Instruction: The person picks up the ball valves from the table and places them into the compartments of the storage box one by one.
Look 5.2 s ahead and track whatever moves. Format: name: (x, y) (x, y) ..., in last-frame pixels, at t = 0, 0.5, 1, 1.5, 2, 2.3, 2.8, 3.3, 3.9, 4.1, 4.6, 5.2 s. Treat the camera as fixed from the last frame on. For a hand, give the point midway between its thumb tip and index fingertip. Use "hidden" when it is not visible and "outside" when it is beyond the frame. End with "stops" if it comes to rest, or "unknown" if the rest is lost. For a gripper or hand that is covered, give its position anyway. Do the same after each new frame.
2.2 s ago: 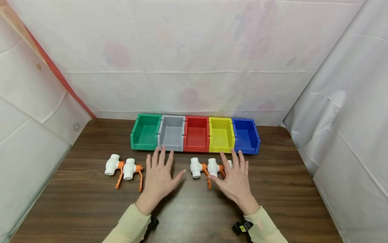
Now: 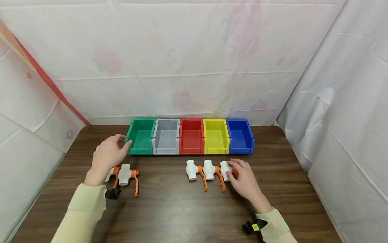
white ball valve with orange handle: (226, 170) (226, 170) (226, 170) (226, 170) (226, 171) (226, 171) (226, 170) (228, 168) (232, 163) (235, 159) (243, 147) (244, 140)
right hand: (222, 168) (222, 172) (223, 175) (221, 175) (219, 175) (219, 174) (219, 175) (221, 173) (226, 166) (228, 162) (237, 150) (238, 143)

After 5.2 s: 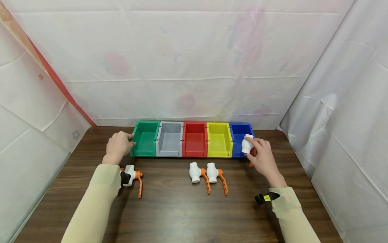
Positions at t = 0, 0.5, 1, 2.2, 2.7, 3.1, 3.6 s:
white ball valve with orange handle: (248, 144) (247, 136) (243, 134) (241, 135) (240, 134) stops
right hand: (241, 147) (241, 138) (238, 137) (236, 138) (234, 138) stops

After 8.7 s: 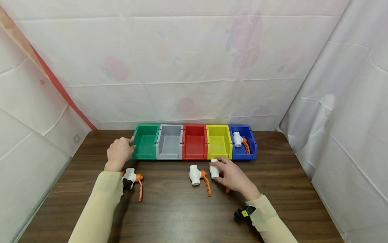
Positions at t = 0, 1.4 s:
white ball valve with orange handle: (215, 169) (217, 153)
right hand: (207, 173) (209, 157)

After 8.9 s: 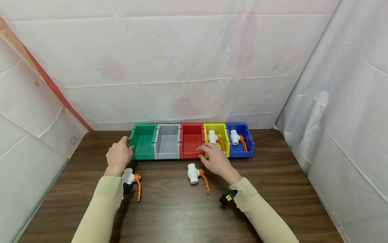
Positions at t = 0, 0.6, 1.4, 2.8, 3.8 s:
white ball valve with orange handle: (193, 173) (193, 173) (193, 174) (190, 165) (188, 148)
right hand: (193, 154) (183, 172) (184, 179) (182, 169) (181, 152)

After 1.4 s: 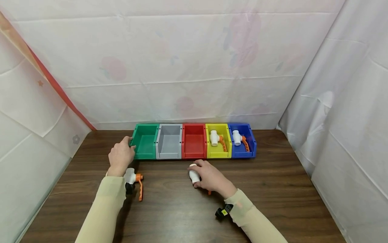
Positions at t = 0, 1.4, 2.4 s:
white ball valve with orange handle: (195, 174) (192, 166) (190, 149)
right hand: (186, 179) (183, 169) (182, 152)

